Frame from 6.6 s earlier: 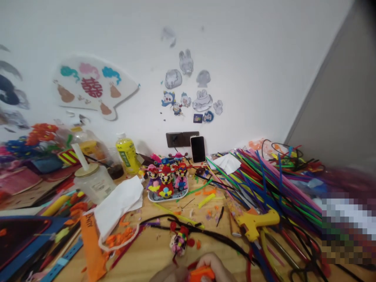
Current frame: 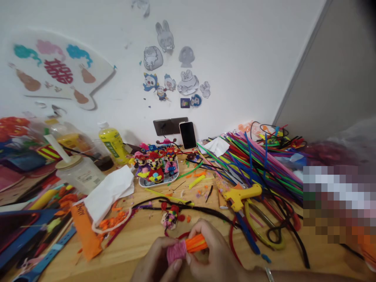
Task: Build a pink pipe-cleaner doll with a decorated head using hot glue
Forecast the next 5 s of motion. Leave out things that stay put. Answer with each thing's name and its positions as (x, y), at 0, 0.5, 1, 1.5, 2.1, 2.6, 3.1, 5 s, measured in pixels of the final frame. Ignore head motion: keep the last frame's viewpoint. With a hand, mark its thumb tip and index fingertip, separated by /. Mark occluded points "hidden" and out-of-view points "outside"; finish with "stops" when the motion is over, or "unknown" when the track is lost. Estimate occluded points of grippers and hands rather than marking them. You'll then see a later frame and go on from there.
right hand: (195, 257)/(192, 245) (194, 258)/(189, 246) (190, 249)/(191, 238) (192, 254)/(190, 243) (194, 252)/(188, 245) (194, 252)/(188, 246) (194, 252)/(188, 245) (192, 254)/(183, 244)

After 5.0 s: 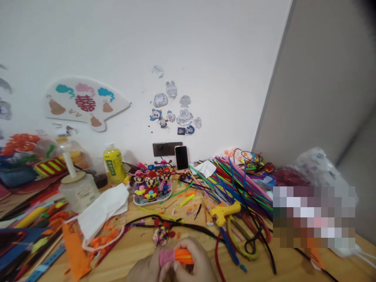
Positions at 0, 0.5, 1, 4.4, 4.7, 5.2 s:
orange pipe-cleaner doll body with pink wrapping: (175, 256) (174, 254) (172, 245) (179, 256) (169, 252) (174, 250)
pink pipe cleaner: hidden hidden hidden (231, 236) (230, 248) (228, 237)
right hand: (181, 267)/(174, 256) (182, 264)/(174, 253) (179, 262)/(172, 241) (193, 245)/(181, 237) (183, 263)/(175, 248) (187, 246)/(178, 235)

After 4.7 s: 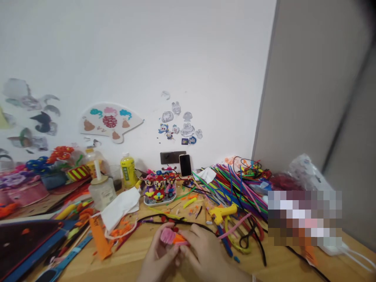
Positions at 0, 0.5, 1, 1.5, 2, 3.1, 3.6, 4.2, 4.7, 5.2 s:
pink pipe cleaner: (222, 237) (222, 230) (221, 225) (218, 227) (216, 228) (217, 231) (216, 235) (217, 237) (216, 236) (214, 237)
left hand: (182, 246)/(172, 226) (177, 238)/(180, 238) (181, 243)/(178, 240) (180, 243)/(178, 244) (181, 244)/(177, 244) (178, 242)/(174, 243) (180, 246)/(177, 245) (180, 248)/(177, 249) (180, 248)/(179, 251) (175, 245)/(176, 246)
right hand: (184, 246)/(178, 235) (188, 236)/(180, 227) (188, 239)/(189, 239) (189, 238)/(189, 245) (186, 242)/(188, 248) (187, 241)/(188, 249) (187, 244)/(187, 253) (186, 244)/(185, 253) (184, 245)/(183, 253) (182, 252)/(179, 252)

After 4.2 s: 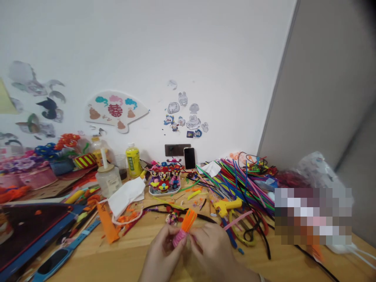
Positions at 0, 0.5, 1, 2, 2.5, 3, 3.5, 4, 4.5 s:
orange pipe-cleaner doll body with pink wrapping: (184, 228) (185, 228) (183, 226) (187, 235) (191, 247) (184, 229) (190, 242) (190, 243) (181, 225)
pink pipe cleaner: (224, 228) (223, 227) (221, 228) (233, 223) (233, 231) (226, 237) (228, 230) (200, 234) (182, 237)
left hand: (187, 236)/(183, 237) (187, 236)/(186, 239) (182, 233)/(183, 234) (186, 240)/(187, 239) (190, 249)/(193, 251) (178, 236)/(182, 228) (185, 247)/(190, 244) (187, 247)/(189, 250) (176, 231)/(178, 225)
right hand: (193, 233)/(192, 241) (191, 233)/(190, 241) (189, 240)/(186, 240) (192, 237)/(193, 240) (191, 239)/(195, 246) (190, 243)/(184, 246) (189, 242)/(191, 246) (199, 237)/(187, 239) (188, 247)/(180, 251)

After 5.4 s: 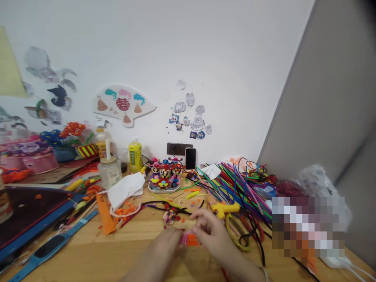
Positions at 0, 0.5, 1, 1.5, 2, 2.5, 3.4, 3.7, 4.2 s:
orange pipe-cleaner doll body with pink wrapping: (187, 240) (179, 224) (182, 229) (179, 223) (188, 246) (181, 226) (187, 246) (190, 246) (183, 233)
pink pipe cleaner: (199, 226) (183, 235) (183, 234) (180, 238) (189, 236) (181, 229) (187, 244) (190, 242) (183, 233)
left hand: (182, 246)/(188, 246) (174, 228)/(178, 225) (179, 233)/(183, 235) (178, 227)/(179, 230) (183, 245)/(186, 249) (173, 233)/(179, 227) (183, 248)/(189, 247) (183, 249)/(190, 246) (175, 238)/(182, 233)
right hand: (190, 226)/(191, 218) (185, 247)/(183, 244) (181, 239)/(185, 250) (178, 247)/(182, 258) (191, 231)/(190, 238) (188, 238)/(185, 245) (188, 241)/(190, 242) (189, 236)/(193, 238) (188, 238)/(182, 233)

